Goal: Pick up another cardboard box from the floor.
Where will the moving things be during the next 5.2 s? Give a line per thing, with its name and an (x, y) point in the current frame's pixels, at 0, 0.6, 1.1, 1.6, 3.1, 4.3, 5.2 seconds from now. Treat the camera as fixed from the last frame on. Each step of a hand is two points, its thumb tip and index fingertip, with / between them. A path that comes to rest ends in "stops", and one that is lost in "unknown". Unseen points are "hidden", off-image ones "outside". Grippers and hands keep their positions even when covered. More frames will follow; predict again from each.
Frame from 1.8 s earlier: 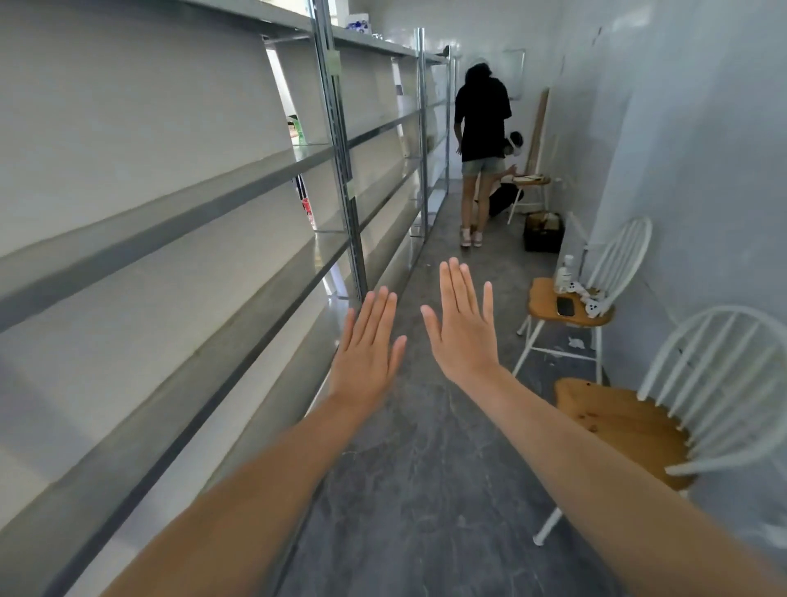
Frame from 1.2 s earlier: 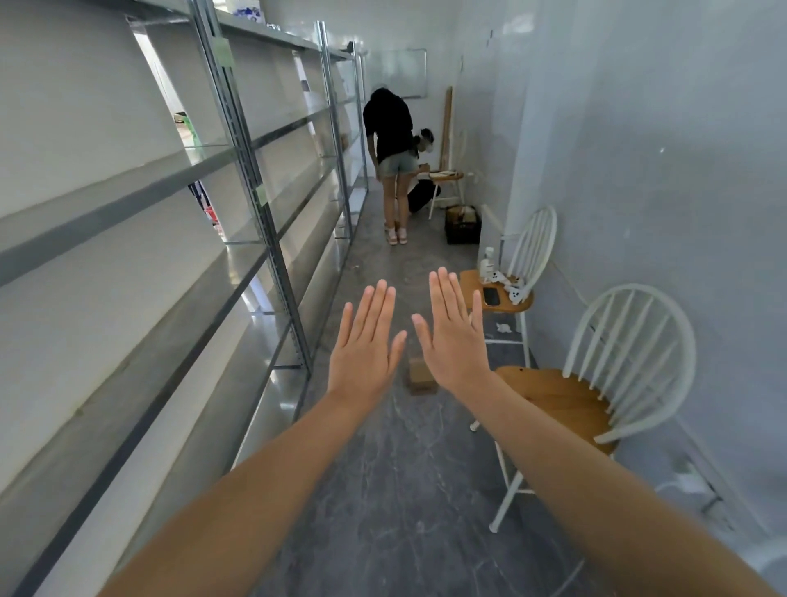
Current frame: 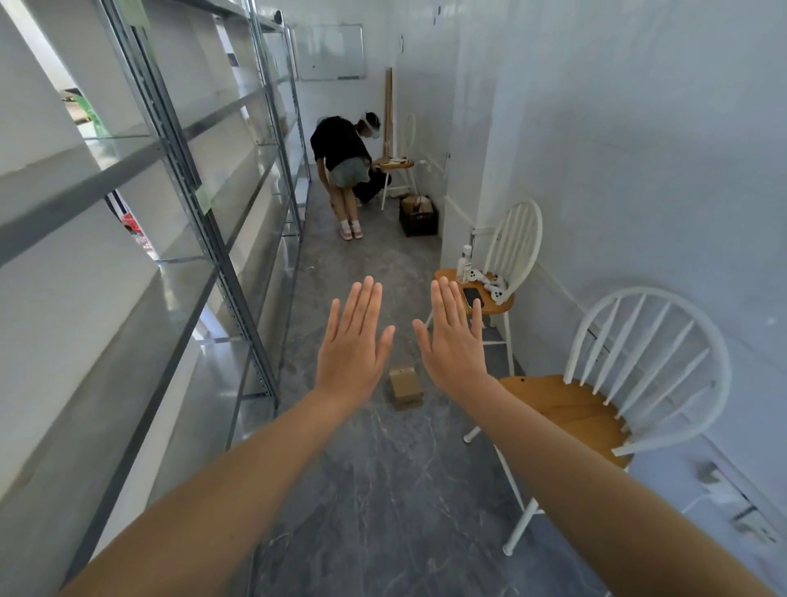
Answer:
left hand: (388, 326)/(372, 286) (420, 258)/(404, 229) (423, 254)/(406, 230) (415, 239)/(400, 221) (413, 204)/(403, 193) (397, 339)/(388, 340) (386, 381)/(393, 392)
right hand: (421, 318)/(440, 283) (440, 254)/(453, 228) (444, 256)/(454, 235) (428, 239)/(440, 221) (415, 201)/(422, 189) (416, 332)/(418, 326) (410, 360)/(413, 369)

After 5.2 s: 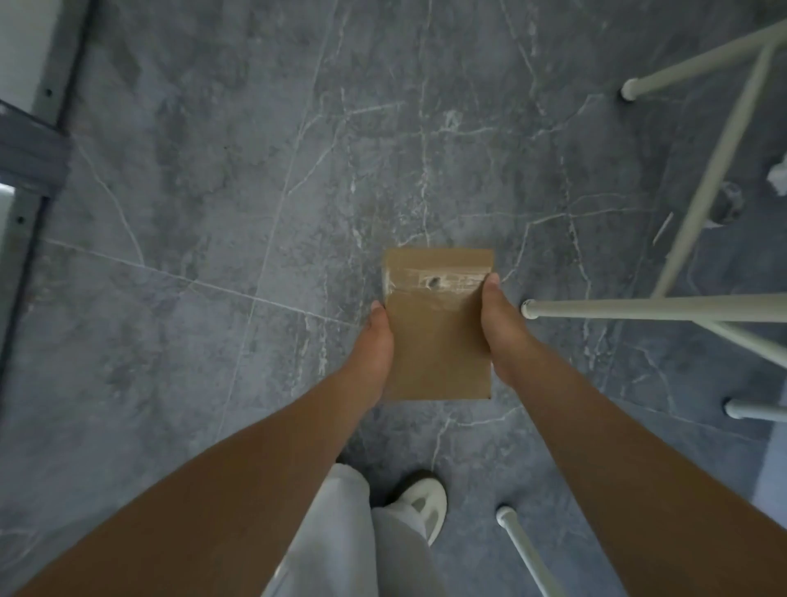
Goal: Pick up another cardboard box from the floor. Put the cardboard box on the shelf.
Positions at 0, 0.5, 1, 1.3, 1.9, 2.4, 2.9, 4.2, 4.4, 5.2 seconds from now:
brown cardboard box with green note: (438, 325) (366, 287) hidden hidden hidden hidden hidden hidden hidden hidden
left hand: (374, 304)/(387, 324) (217, 240)/(275, 282) unknown
right hand: (495, 275)/(485, 289) (490, 147)/(459, 192) unknown

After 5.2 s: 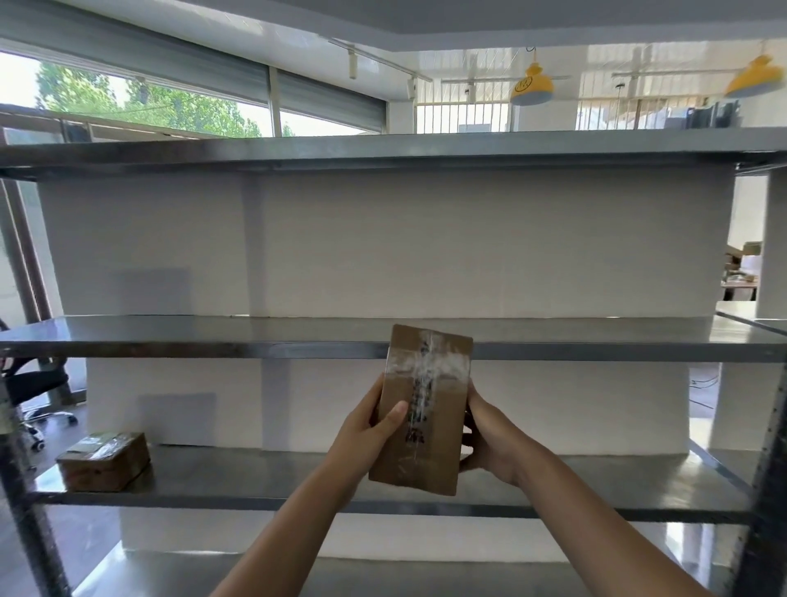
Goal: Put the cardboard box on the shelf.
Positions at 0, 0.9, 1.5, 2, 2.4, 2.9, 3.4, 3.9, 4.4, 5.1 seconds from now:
brown cardboard box with green note: (422, 410) (436, 417) (439, 428) (427, 410) (419, 403) (397, 390) (400, 396) (421, 368) (409, 394) (399, 395)
left hand: (407, 403)/(404, 376) (393, 395)/(393, 417) (397, 417)/(392, 380) (377, 404)/(379, 372) (376, 411)/(366, 396) (385, 412)/(356, 387) (359, 401)/(349, 373) (415, 472)/(378, 399) (369, 468)/(358, 400) (325, 427)/(311, 422)
right hand: (461, 374)/(428, 400) (478, 410)/(462, 408) (490, 385)/(460, 392) (482, 372)/(454, 383) (477, 392)/(467, 398) (463, 392)/(442, 390) (459, 416)/(458, 384) (479, 393)/(464, 371) (449, 449)/(487, 355) (456, 424)/(476, 370)

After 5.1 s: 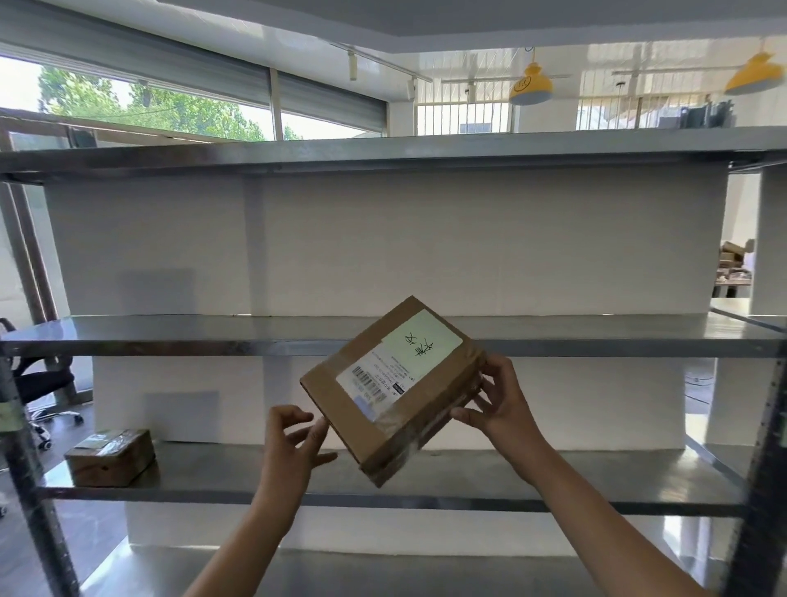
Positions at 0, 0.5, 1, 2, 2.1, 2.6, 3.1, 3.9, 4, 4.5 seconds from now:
brown cardboard box with green note: (393, 389) (409, 375) (385, 374) (449, 356) (461, 347) (467, 358) (359, 371) outside outside outside
left hand: (323, 420)/(309, 416) (375, 473)/(342, 389) (330, 417)/(320, 381) (394, 346)/(406, 338) (405, 335)/(417, 327) (418, 353)/(427, 348) (301, 380)/(311, 368) outside outside outside
right hand: (449, 416)/(468, 364) (478, 394)/(474, 389) (447, 415)/(459, 350) (494, 338)/(475, 331) (507, 334)/(485, 327) (518, 347)/(503, 328) (409, 350)/(385, 341) outside outside outside

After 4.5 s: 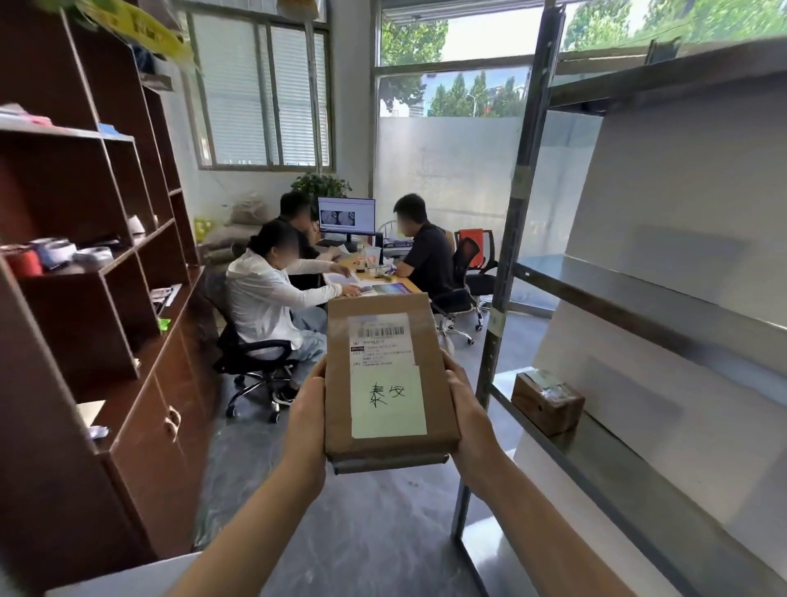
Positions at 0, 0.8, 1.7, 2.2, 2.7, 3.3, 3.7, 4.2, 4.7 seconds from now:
brown cardboard box with green note: (389, 382) (397, 307) (288, 282) (305, 275) (367, 256) (440, 254) (464, 240) (482, 243) (517, 248)
left hand: (330, 372)/(352, 360) (355, 301)/(369, 294) (250, 277)/(264, 270) (275, 268)/(287, 261) (343, 246)/(353, 244) (423, 246)/(435, 245) (450, 234)/(461, 227) (467, 236)/(482, 226) (505, 240)/(511, 235)
right hand: (443, 374)/(430, 351) (431, 300)/(421, 288) (316, 273)/(313, 261) (331, 266)/(328, 260) (390, 251)/(389, 246) (462, 251)/(463, 245) (479, 234)/(484, 228) (493, 242)/(501, 234) (532, 243)/(534, 233)

